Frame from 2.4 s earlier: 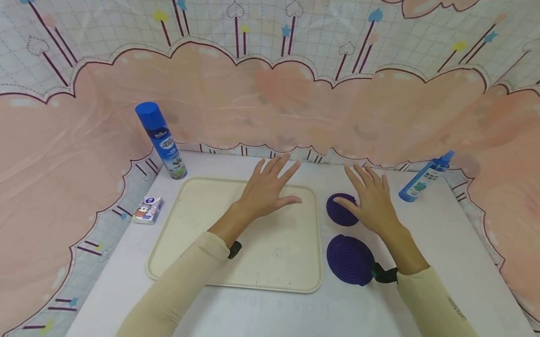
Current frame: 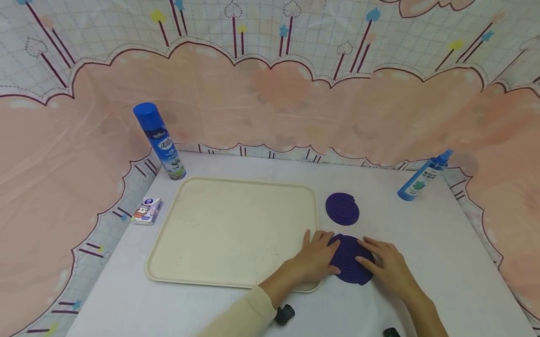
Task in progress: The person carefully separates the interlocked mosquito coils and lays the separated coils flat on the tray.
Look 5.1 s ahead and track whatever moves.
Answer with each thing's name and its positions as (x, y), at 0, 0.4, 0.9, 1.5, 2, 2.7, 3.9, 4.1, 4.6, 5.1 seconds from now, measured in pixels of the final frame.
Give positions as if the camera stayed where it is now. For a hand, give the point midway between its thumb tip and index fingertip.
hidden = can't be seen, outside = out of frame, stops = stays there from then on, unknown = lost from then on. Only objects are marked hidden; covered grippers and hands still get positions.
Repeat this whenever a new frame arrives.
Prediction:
purple spiral mosquito coil: (350, 259) (350, 259) (351, 259) (352, 259) (352, 258) (346, 249) (307, 203) (301, 194) (288, 172) (281, 169)
purple spiral mosquito coil: (350, 259) (350, 259) (351, 259) (352, 259) (352, 258) (346, 249) (307, 203) (301, 194) (288, 172) (281, 169)
left hand: (333, 255) (333, 256) (333, 256) (334, 256) (334, 254) (326, 236) (285, 198) (278, 190) (264, 173) (257, 171)
right hand: (352, 250) (354, 245) (356, 243) (359, 244) (359, 244) (356, 234) (320, 192) (315, 185) (306, 174) (300, 170)

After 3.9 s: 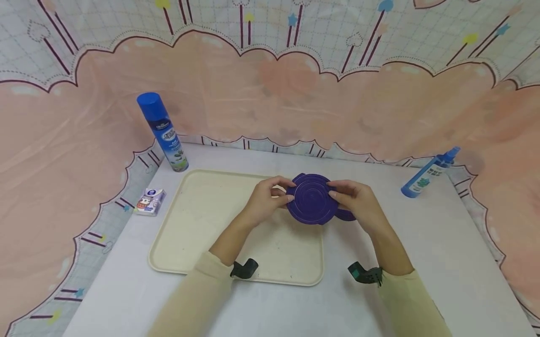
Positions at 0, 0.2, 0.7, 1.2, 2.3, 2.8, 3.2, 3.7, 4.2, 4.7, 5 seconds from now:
purple spiral mosquito coil: (311, 198) (306, 189) (293, 167) (286, 163) (289, 175) (289, 175) (289, 176) (288, 177) (289, 179) (290, 180) (289, 188)
purple spiral mosquito coil: (311, 198) (306, 189) (293, 167) (286, 163) (289, 175) (289, 175) (289, 176) (288, 177) (289, 179) (292, 180) (294, 179)
left hand: (289, 193) (282, 185) (268, 167) (261, 165) (262, 174) (262, 174) (259, 169) (260, 173) (261, 174) stops
right hand: (324, 188) (320, 181) (310, 169) (305, 165) (306, 174) (308, 173) (309, 172) (307, 176) (305, 182) stops

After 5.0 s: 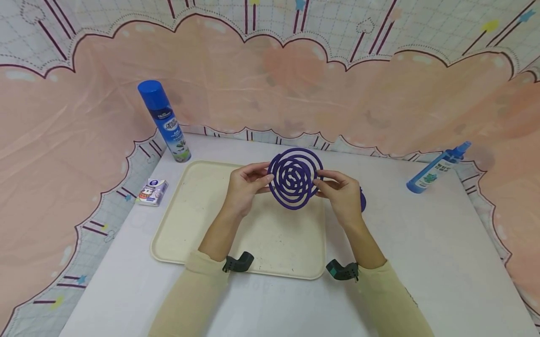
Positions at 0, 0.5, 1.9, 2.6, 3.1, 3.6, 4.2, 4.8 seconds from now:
purple spiral mosquito coil: (293, 182) (288, 178) (247, 175) (230, 180) (228, 183) stops
purple spiral mosquito coil: (298, 173) (300, 173) (302, 177) (283, 190) (280, 188) stops
left hand: (266, 170) (261, 169) (223, 171) (208, 176) (207, 179) (209, 183) (209, 188) (208, 188)
right hand: (311, 176) (312, 176) (314, 180) (293, 188) (289, 185) (286, 191) stops

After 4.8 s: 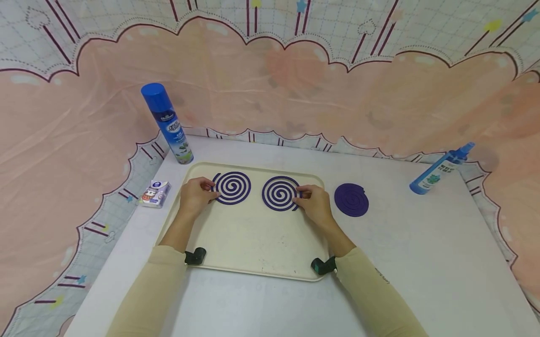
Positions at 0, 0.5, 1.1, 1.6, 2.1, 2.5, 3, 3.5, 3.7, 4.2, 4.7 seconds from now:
left hand: (211, 189) (210, 190) (211, 188) (228, 182) (253, 182) (275, 188) (301, 189) (323, 187) (330, 188) (339, 194) (339, 201)
right hand: (289, 194) (290, 195) (289, 192) (294, 187) (307, 187) (321, 191) (345, 195) (358, 195) (359, 195) (358, 199) (357, 200)

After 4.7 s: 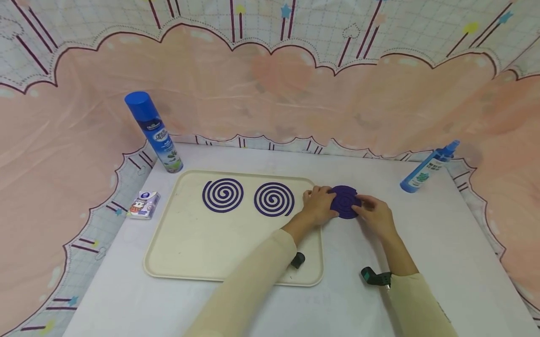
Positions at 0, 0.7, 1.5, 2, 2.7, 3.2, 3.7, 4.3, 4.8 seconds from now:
purple spiral mosquito coil: (344, 202) (345, 202) (343, 194) (328, 184) (303, 176) (288, 183) stops
purple spiral mosquito coil: (344, 202) (345, 202) (343, 194) (328, 184) (303, 176) (288, 183) stops
left hand: (332, 203) (331, 204) (328, 192) (311, 182) (285, 176) (269, 178) (267, 177) (269, 183) (269, 182)
right hand: (349, 201) (351, 199) (349, 193) (335, 184) (311, 176) (299, 178) (300, 179) stops

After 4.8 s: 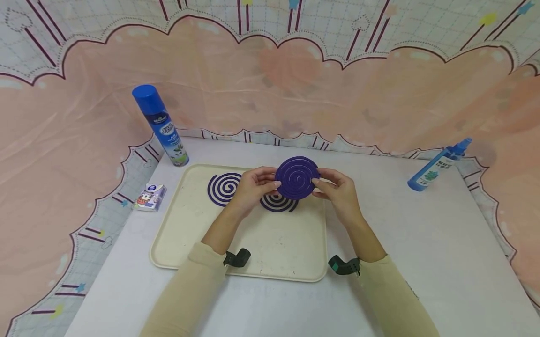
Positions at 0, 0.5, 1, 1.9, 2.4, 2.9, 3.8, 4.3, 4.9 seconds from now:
purple spiral mosquito coil: (297, 178) (297, 179) (295, 178) (296, 180) (295, 181) (298, 182) (298, 180) (288, 177) (270, 182)
purple spiral mosquito coil: (297, 178) (297, 179) (297, 178) (298, 180) (297, 181) (299, 182) (301, 179) (309, 181) (316, 192)
left hand: (274, 178) (274, 179) (273, 178) (274, 179) (273, 180) (275, 181) (273, 179) (266, 177) (245, 180)
right hand: (309, 176) (310, 178) (310, 180) (307, 176) (306, 178) (308, 179) (311, 176) (317, 179) (324, 190)

